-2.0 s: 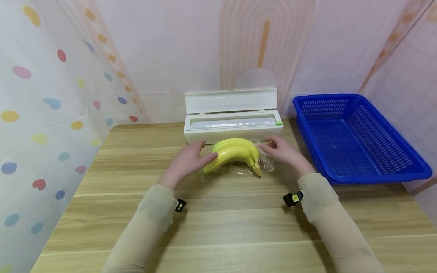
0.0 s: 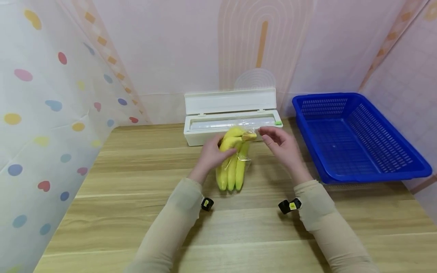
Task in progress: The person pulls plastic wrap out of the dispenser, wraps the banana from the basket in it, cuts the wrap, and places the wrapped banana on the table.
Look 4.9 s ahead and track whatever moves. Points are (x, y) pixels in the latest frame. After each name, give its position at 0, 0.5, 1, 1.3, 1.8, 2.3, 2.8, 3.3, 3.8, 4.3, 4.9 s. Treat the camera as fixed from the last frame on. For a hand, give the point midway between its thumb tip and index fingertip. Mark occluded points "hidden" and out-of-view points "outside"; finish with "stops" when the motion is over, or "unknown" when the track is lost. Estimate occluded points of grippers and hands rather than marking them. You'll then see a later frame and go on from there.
bunch of yellow bananas: (234, 158) (231, 160) (229, 160) (229, 162) (228, 163) stops
sheet of clear plastic wrap: (235, 154) (231, 157) (229, 158) (229, 160) (228, 160) (227, 162) stops
left hand: (223, 144) (217, 146) (213, 134) (223, 135) (223, 137) (219, 137) (222, 139) (223, 140) (219, 140) (221, 140) (218, 138)
right hand: (251, 132) (231, 135) (229, 134) (227, 135) (224, 137) (226, 126) (212, 127) (208, 131) (219, 127) (221, 130) (212, 132)

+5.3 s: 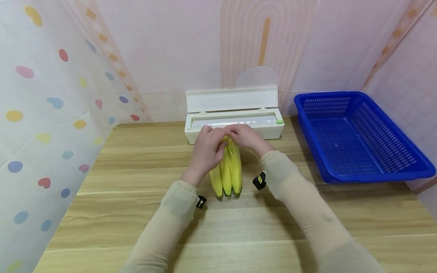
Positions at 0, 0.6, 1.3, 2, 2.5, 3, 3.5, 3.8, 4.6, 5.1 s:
bunch of yellow bananas: (227, 165) (223, 161) (221, 159) (224, 159) (226, 158) stops
sheet of clear plastic wrap: (227, 165) (225, 163) (224, 159) (226, 157) (228, 156) stops
left hand: (218, 136) (203, 132) (191, 137) (191, 149) (192, 153) stops
right hand: (215, 132) (228, 141) (248, 138) (257, 140) (253, 144) (246, 146) (249, 143) (250, 144) (254, 147) (247, 142)

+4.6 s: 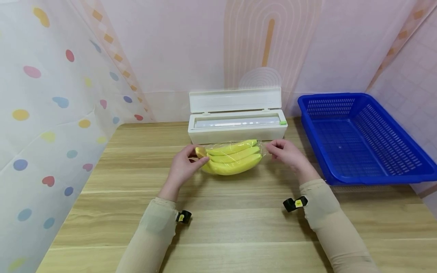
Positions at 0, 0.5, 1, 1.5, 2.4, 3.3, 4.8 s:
right hand: (257, 148) (250, 143) stops

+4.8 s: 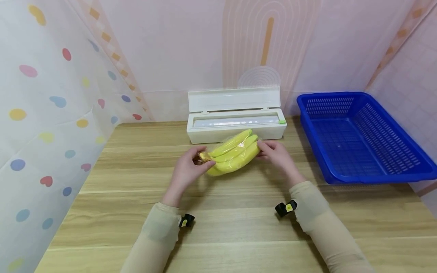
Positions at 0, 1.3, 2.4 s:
right hand: (247, 143) (251, 156) (251, 161)

